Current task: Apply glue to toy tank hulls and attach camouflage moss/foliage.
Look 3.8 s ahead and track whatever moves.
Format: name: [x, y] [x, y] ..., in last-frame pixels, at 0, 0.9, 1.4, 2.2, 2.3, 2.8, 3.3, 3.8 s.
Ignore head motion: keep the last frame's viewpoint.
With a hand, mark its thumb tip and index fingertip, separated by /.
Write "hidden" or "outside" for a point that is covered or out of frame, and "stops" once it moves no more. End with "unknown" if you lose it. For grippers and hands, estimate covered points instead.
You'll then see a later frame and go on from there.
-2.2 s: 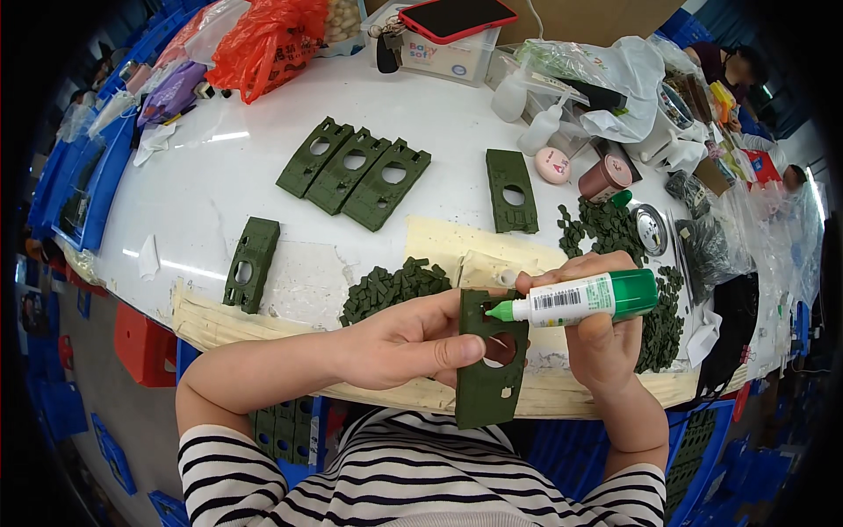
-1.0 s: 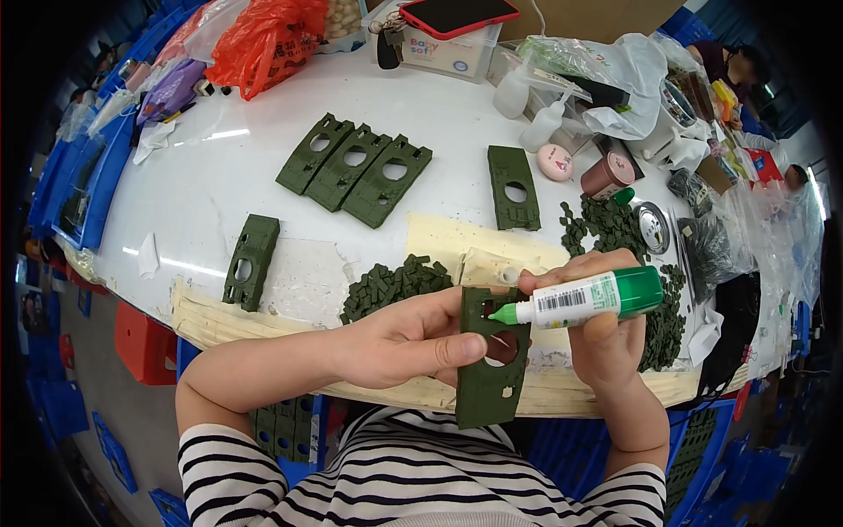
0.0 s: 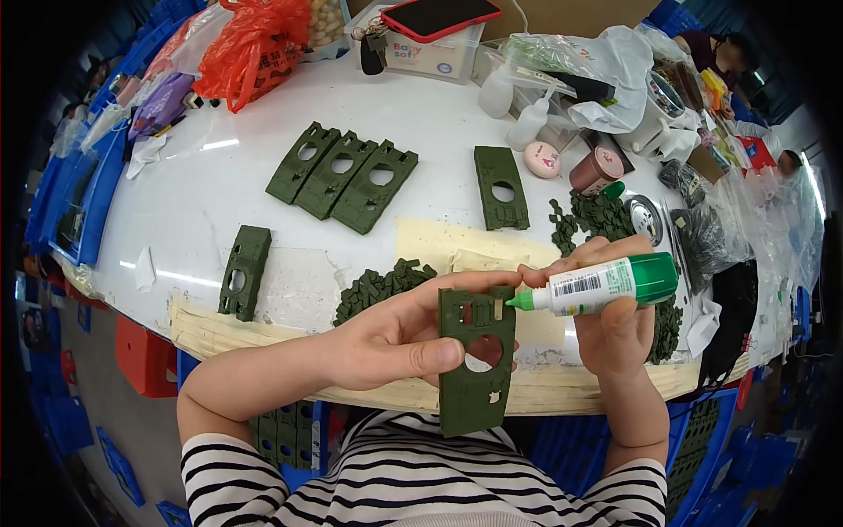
green toy tank hull: [476, 361] [474, 360] [474, 359] [472, 359] [472, 359] [466, 349] [298, 292] [281, 302]
white and green glue bottle: [598, 286] [598, 283] [599, 282] [595, 290] [595, 290] [622, 274] [703, 339] [725, 361]
left hand: [463, 345]/[506, 277] [464, 344]/[509, 279] [459, 342]/[504, 276] [459, 338]/[507, 277] [459, 339]/[507, 277] [449, 324]/[496, 267] [265, 269]/[288, 237] [256, 282]/[257, 251]

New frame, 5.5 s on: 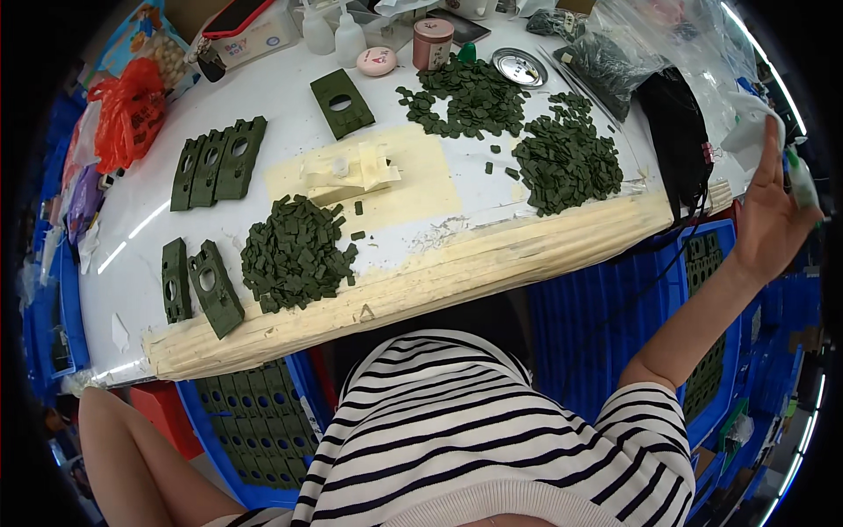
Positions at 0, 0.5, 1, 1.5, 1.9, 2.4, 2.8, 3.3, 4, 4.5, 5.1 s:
white and green glue bottle: [800, 179] [606, 283] [536, 244] [523, 251] [523, 230] [528, 244] [503, 225] [502, 223] [507, 233] [512, 226] [517, 232]
white tissue: [751, 129] [503, 244] [458, 268] [453, 262] [447, 254] [449, 256] [452, 284] [449, 283] [450, 290] [449, 290] [438, 281]
left hand: outside [413, 329]/[423, 276] [427, 260]/[447, 254] [430, 255]/[440, 252] [440, 258]/[431, 259] [436, 257]/[431, 262] [417, 247]/[441, 254] [412, 253]/[435, 248] [426, 266]/[443, 260] [408, 253]/[439, 251] [390, 254]/[429, 241]
right hand: [813, 213]/[785, 140] [652, 277]/[582, 258] [571, 255]/[523, 213] [537, 277]/[515, 218] [553, 233]/[512, 208] [556, 258]/[523, 220] [546, 210]/[487, 206] [543, 209]/[484, 203] [553, 219]/[497, 211] [560, 213]/[500, 204] [561, 223]/[506, 209]

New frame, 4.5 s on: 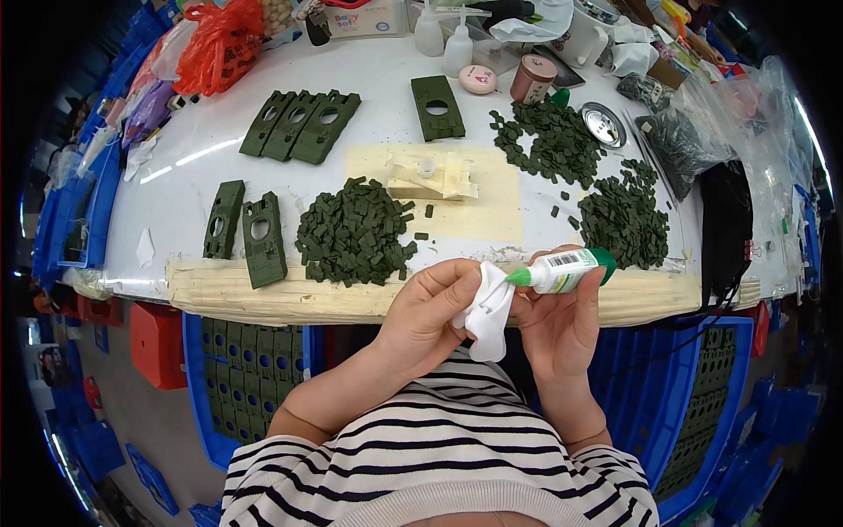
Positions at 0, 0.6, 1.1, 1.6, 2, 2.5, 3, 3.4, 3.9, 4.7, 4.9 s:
white and green glue bottle: [562, 270] [565, 277] [709, 241] [685, 240] stops
white tissue: [487, 311] [479, 300] [518, 263] [478, 228] [513, 260] [510, 275] stops
left hand: [465, 267]/[493, 273] [449, 263]/[485, 261] [513, 279]/[514, 274] [502, 278]/[520, 251] [530, 312]/[550, 290] [482, 388]/[500, 385] [483, 379]/[506, 370] [535, 386]/[551, 377] [467, 365]/[484, 354] [399, 366]/[427, 340] [320, 398]/[328, 380]
right hand: [607, 270]/[558, 247] [605, 279]/[562, 253] [703, 241]/[719, 226] [584, 366]/[578, 353] [466, 332]/[456, 318] unknown

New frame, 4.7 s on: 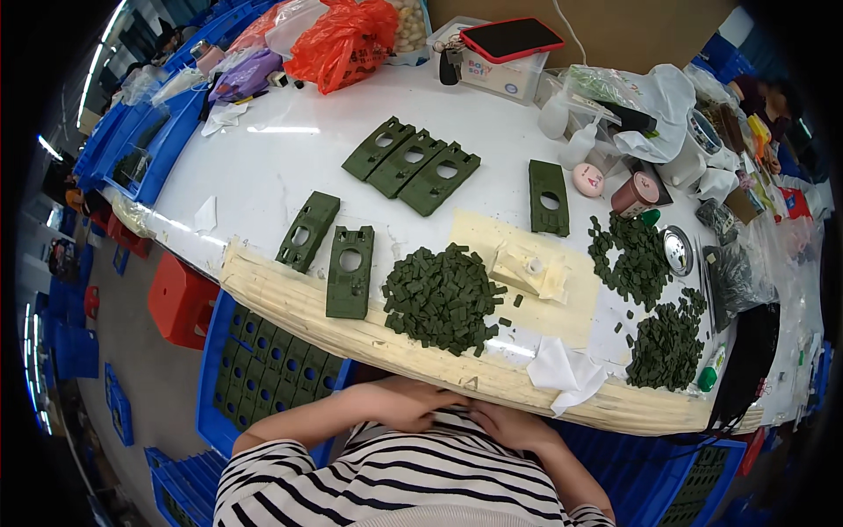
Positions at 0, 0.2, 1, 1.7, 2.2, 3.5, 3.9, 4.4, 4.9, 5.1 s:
green toy tank hull: [349, 271] [349, 271] [326, 264] [538, 400] [478, 264] [536, 209] [538, 215] [555, 249] [557, 259] [557, 265]
white tissue: [566, 373] [566, 373] [597, 351] stops
small green plastic piece: hidden hidden hidden hidden hidden hidden [632, 221] [621, 236] [614, 232] [606, 235]
left hand: [431, 416]/[464, 401] [363, 434]/[374, 420] [330, 306]/[275, 262] [468, 417]/[526, 308] [430, 249]/[510, 208] [519, 176]/[562, 198] [519, 171]/[564, 202] [546, 201]/[579, 237] [557, 216]/[578, 243] [559, 226]/[576, 248]

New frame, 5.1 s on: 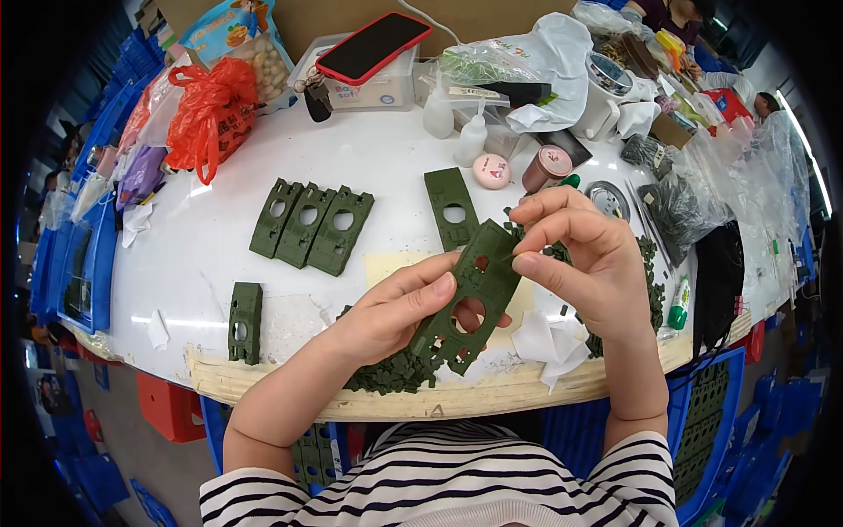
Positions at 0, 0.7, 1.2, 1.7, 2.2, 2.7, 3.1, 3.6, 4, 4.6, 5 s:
green toy tank hull: [470, 295] [481, 304] [480, 305] [479, 303] [473, 302] [471, 300] [479, 304] [485, 294] [433, 232] [422, 220] [414, 213]
left hand: [453, 273]/[490, 263] [466, 291]/[497, 268] [466, 291]/[497, 271] [465, 295]/[497, 271] [458, 281]/[497, 267] [454, 283]/[494, 265] [466, 301]/[498, 272] [462, 288]/[500, 258] [380, 202]/[457, 208] [357, 192]/[436, 182] [352, 188]/[427, 178]
right hand: [521, 267]/[520, 252] [506, 280]/[508, 267] [505, 279]/[510, 268] [502, 281]/[517, 273] [524, 274]/[541, 264] [517, 283]/[524, 268] [509, 283]/[520, 273] [536, 280]/[554, 260] [465, 374]/[461, 358] [460, 377]/[453, 363] [461, 374]/[451, 358]

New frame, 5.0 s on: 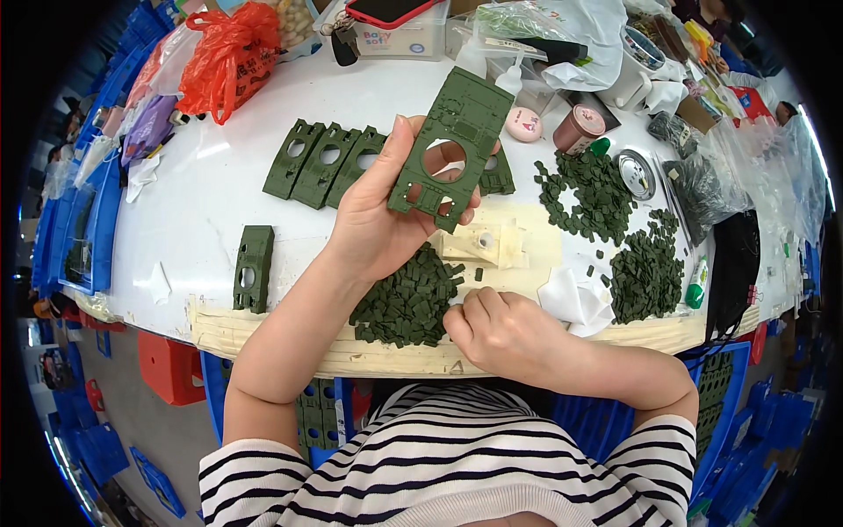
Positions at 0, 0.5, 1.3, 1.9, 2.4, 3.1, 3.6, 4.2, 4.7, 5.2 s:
green toy tank hull: [450, 149] [464, 161] [499, 157] [500, 188] [511, 207] [517, 209] [516, 208] [518, 209] [480, 266] [490, 272]
left hand: [387, 116]/[464, 117] [395, 122]/[456, 120] [473, 206]/[456, 116] [480, 188]/[474, 124] [498, 214]/[489, 139] [504, 224]/[494, 141] [501, 228]/[501, 143] [510, 229]/[503, 143] [456, 173]/[527, 188] [484, 201]/[539, 204]
right hand: [483, 331]/[474, 312] [563, 268]/[551, 251] [582, 157]/[579, 146] [594, 178]/[586, 163] [522, 200]/[530, 191] [505, 208]/[518, 200] [506, 207]/[518, 196] [518, 201]/[533, 192] [554, 183]/[559, 171] [521, 222]/[525, 175]

